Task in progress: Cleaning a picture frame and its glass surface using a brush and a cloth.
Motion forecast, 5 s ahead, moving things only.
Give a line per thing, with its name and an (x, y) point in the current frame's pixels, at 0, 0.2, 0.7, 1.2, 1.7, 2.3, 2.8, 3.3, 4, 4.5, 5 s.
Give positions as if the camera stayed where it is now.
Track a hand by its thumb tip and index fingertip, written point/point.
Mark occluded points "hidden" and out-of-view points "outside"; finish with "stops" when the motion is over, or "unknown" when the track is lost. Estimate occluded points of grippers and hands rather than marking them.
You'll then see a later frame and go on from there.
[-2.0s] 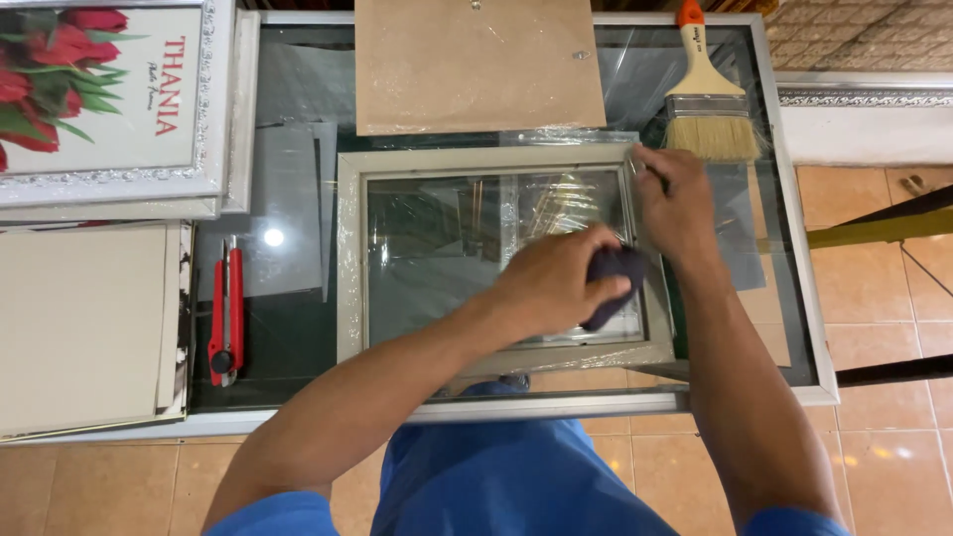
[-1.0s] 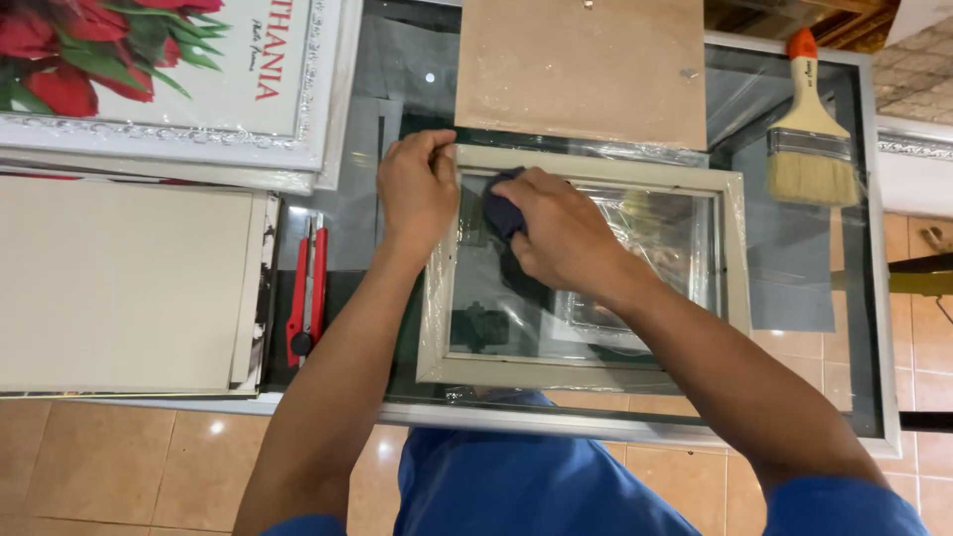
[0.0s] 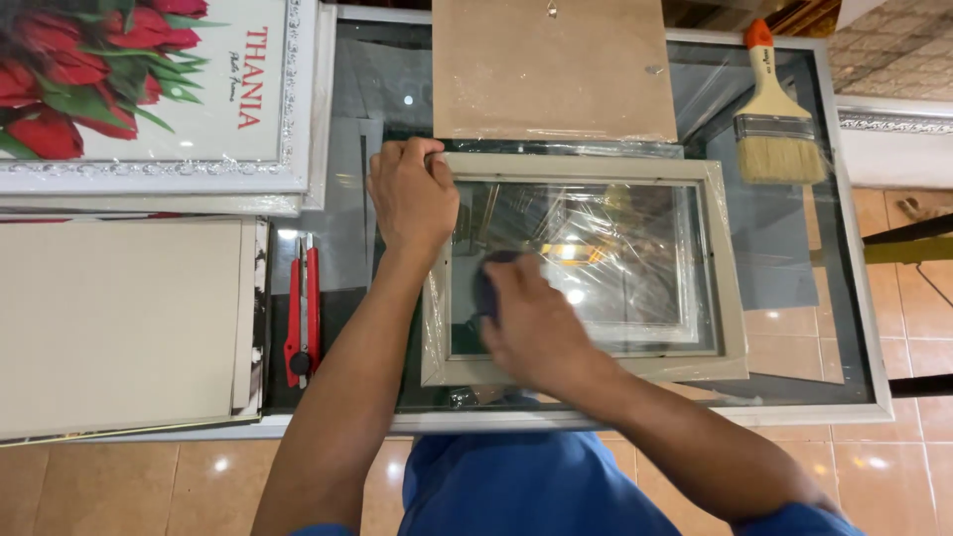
dark navy cloth: (497, 286) (514, 287) (467, 244) (596, 224) (472, 324) (551, 214) (694, 285) (468, 312) (468, 269) (601, 249) (689, 240)
left hand: (441, 162)/(440, 157) (446, 165)/(442, 160) (450, 167)/(445, 165) (448, 164)/(443, 162) (446, 160)/(441, 159) (462, 164)/(442, 158) (457, 162)/(438, 154) (463, 160)/(441, 155) stops
right hand: (496, 321)/(494, 268) (521, 305)/(516, 251) (475, 268)/(480, 219) (585, 250)/(602, 203) (496, 342)/(467, 317) (553, 223)/(551, 199) (698, 299)/(682, 267) (502, 340)/(469, 320) (477, 294)/(479, 253) (587, 268)/(599, 239) (668, 236)/(687, 213)

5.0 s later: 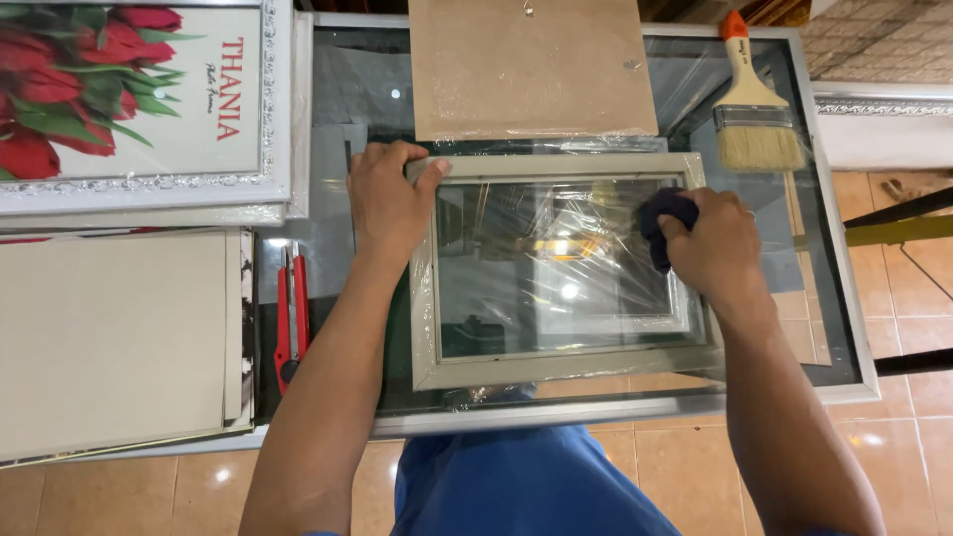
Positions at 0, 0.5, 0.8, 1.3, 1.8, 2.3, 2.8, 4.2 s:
dark navy cloth: (667, 225) (451, 256) (491, 292) (534, 222) (426, 189) (588, 182) (692, 216) (673, 254)
left hand: (441, 159)/(421, 154) (422, 154)/(418, 158) (407, 137)/(396, 128) (537, 231)/(533, 183) (440, 206)/(423, 187) (597, 202)/(566, 190) (682, 236)/(668, 215) (672, 285)/(672, 267)
right hand: (646, 221)/(664, 198) (463, 277)/(446, 252) (495, 297)/(478, 258) (538, 251)/(555, 197) (653, 185)/(660, 150) (717, 176)/(704, 153) (692, 185)/(695, 158) (684, 184)/(692, 157)

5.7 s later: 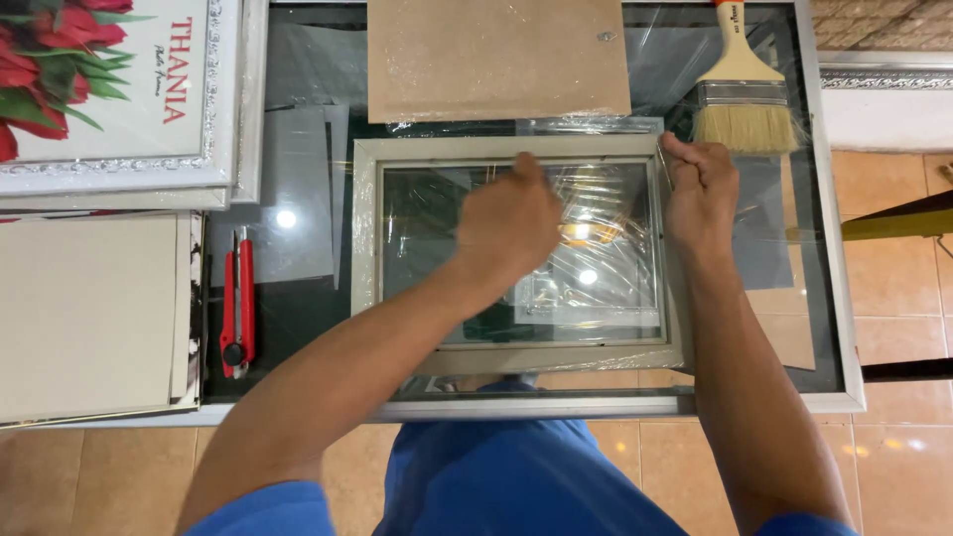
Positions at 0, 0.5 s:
left hand: (546, 192)/(530, 188) (439, 185)/(408, 175)

